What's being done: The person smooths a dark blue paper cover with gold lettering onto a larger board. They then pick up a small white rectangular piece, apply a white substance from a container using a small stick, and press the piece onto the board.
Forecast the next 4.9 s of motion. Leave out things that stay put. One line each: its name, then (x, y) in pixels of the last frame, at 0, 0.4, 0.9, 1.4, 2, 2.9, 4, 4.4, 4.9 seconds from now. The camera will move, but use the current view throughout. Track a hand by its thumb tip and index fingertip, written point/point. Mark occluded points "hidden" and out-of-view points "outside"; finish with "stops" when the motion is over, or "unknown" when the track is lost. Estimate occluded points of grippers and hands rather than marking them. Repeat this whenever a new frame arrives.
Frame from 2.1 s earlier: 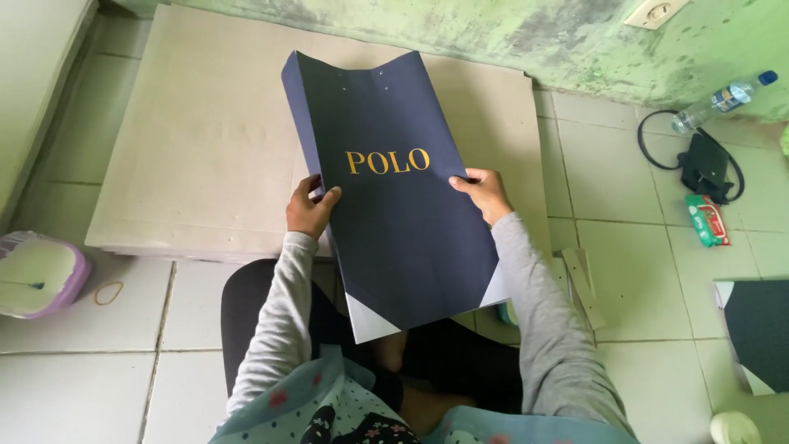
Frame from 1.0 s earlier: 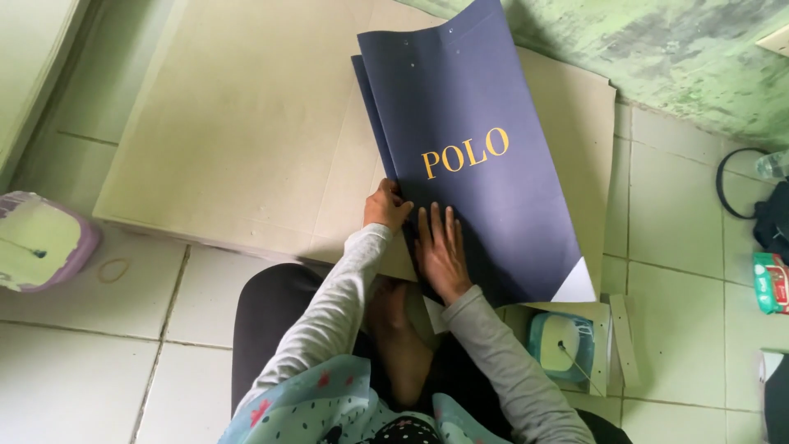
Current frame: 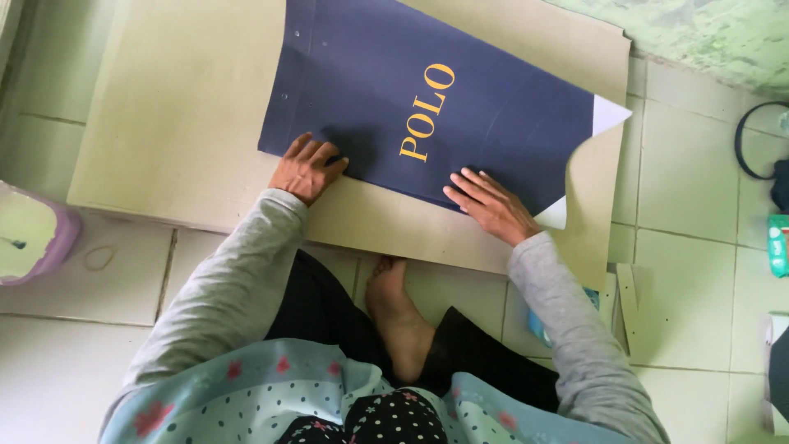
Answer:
left hand: (340, 165)/(344, 164) (347, 181)/(356, 161) (347, 180)/(356, 165) (292, 166)/(303, 158) (306, 159)/(307, 158) (320, 197)/(333, 163) (415, 189)/(417, 152) (419, 188)/(415, 151) (441, 199)/(432, 149)
right hand: (461, 204)/(446, 189) (433, 198)/(418, 186) (435, 199)/(418, 190) (435, 200)/(420, 193) (430, 202)/(413, 194) (432, 202)/(414, 193) (450, 205)/(450, 181) (458, 208)/(451, 191) (443, 186)/(444, 162)

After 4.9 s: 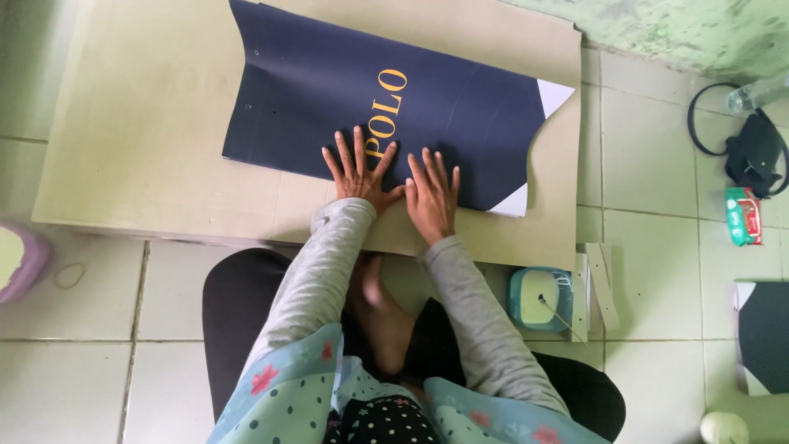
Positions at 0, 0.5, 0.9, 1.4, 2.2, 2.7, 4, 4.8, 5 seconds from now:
dark blue POLO paper bag: (394, 117) (393, 115) (394, 114) (394, 114) (399, 116) (395, 115) (356, 116) (438, 142) (434, 149)
left hand: (408, 193)/(395, 145) (406, 192)/(394, 142) (410, 191)/(395, 142) (402, 181)/(394, 141) (316, 170)/(295, 123) (304, 168)/(281, 120) (387, 220)/(366, 176) (440, 192)/(429, 171) (396, 236)/(409, 178)
right hand: (409, 180)/(408, 157) (419, 182)/(446, 159) (495, 203)/(518, 190) (398, 175)/(407, 150) (468, 193)/(489, 171) (320, 174)/(314, 139) (396, 237)/(402, 226) (447, 204)/(453, 200) (408, 203)/(408, 195)

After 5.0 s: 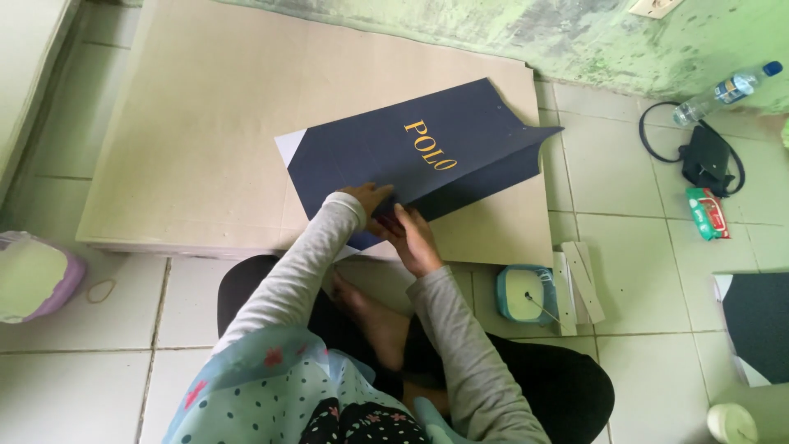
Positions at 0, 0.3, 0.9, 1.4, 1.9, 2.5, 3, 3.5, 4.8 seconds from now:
dark blue POLO paper bag: (412, 158) (405, 150) (386, 148) (386, 149) (384, 146) (385, 146) (385, 143) (379, 149) (378, 152)
left hand: (386, 236)/(394, 187) (345, 210)/(375, 191) (334, 222)/(338, 187) (336, 223)/(338, 188) (335, 219)/(338, 184) (334, 216)/(340, 184) (373, 149)/(375, 125) (381, 114)/(378, 98) (393, 138)/(385, 110)
right hand: (392, 202)/(393, 200) (462, 184)/(458, 157) (442, 207)/(425, 192) (441, 211)/(425, 199) (430, 208)/(416, 190) (426, 210)/(413, 191) (403, 205)/(389, 190) stops

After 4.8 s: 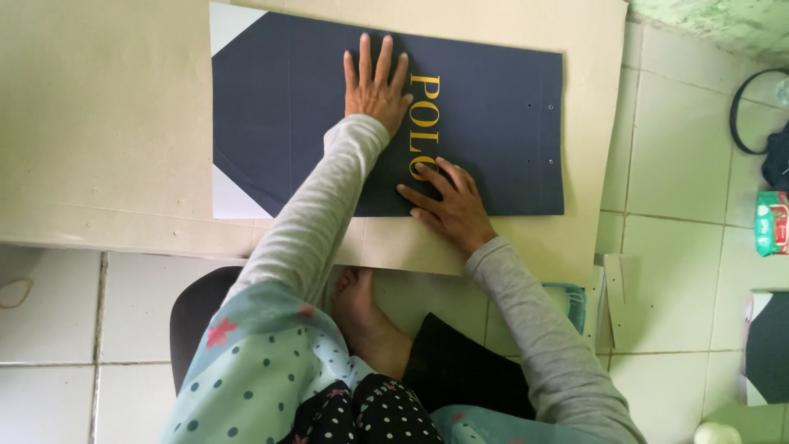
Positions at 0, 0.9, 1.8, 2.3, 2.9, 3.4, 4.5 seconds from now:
dark blue POLO paper bag: (390, 123) (390, 118) (387, 117) (389, 113) (393, 122) (392, 116) (394, 107)
left hand: (412, 99)/(406, 54) (413, 132)/(411, 93) (411, 130)/(410, 94) (410, 205)/(411, 160) (253, 199)/(272, 177) (245, 197)/(252, 164) (267, 180)/(258, 152)
right hand: (414, 209)/(401, 188) (439, 193)/(452, 154) (459, 182)/(481, 150) (386, 193)/(402, 157) (378, 191)/(403, 154) (291, 195)/(287, 155) (479, 185)/(492, 156)

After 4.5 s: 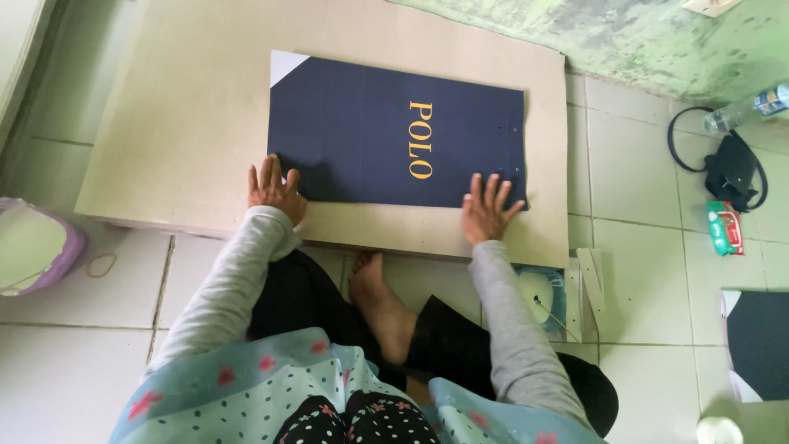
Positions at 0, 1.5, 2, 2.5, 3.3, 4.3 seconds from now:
dark blue POLO paper bag: (399, 138) (340, 136) (343, 140) (408, 160) (431, 148) (434, 152)
left hand: (299, 196)/(294, 174) (376, 231)/(371, 198) (376, 237)/(372, 202) (404, 259)/(403, 234) (365, 224)/(356, 198) (360, 221)/(358, 198)
right hand: (468, 197)/(477, 174) (392, 257)/(398, 232) (436, 256)/(446, 255) (501, 255)/(511, 245) (448, 286)/(434, 261) (479, 273)/(484, 271)

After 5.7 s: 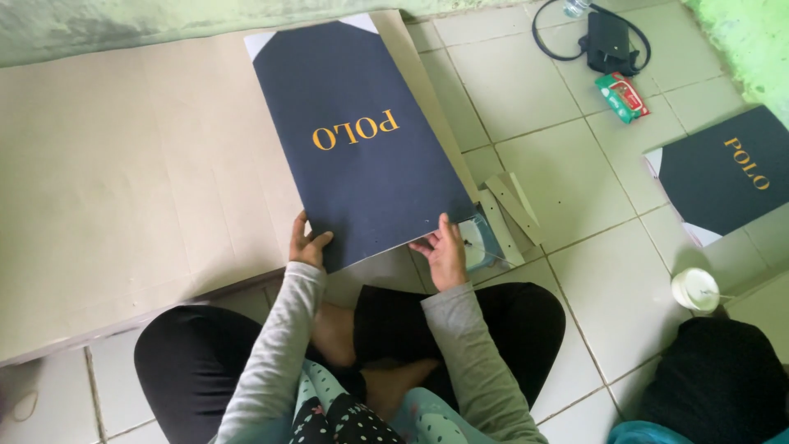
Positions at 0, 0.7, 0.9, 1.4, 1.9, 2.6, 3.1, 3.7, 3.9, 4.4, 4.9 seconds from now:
dark blue POLO paper bag: (353, 128) (451, 103) (441, 113) (463, 92) (470, 75) (333, 133) (343, 133) (335, 143) (333, 145) stops
left hand: (328, 232)/(308, 207) (368, 227)/(365, 216) (413, 199)/(403, 201) (422, 161)/(407, 137) (421, 157)/(408, 130) (315, 227)/(294, 219) (336, 237)/(307, 217) (326, 251)/(300, 227) (329, 253)/(317, 244) (348, 263)/(331, 251) (312, 240)/(309, 238)
right hand: (446, 217)/(437, 218) (503, 191)/(521, 175) (490, 197)/(506, 182) (514, 180)/(529, 168) (517, 173)/(531, 161) (394, 233)/(395, 227) (407, 227)/(418, 214) (442, 216)/(453, 204) (439, 214)/(450, 206) (429, 215)/(447, 202) (429, 224)/(441, 207)

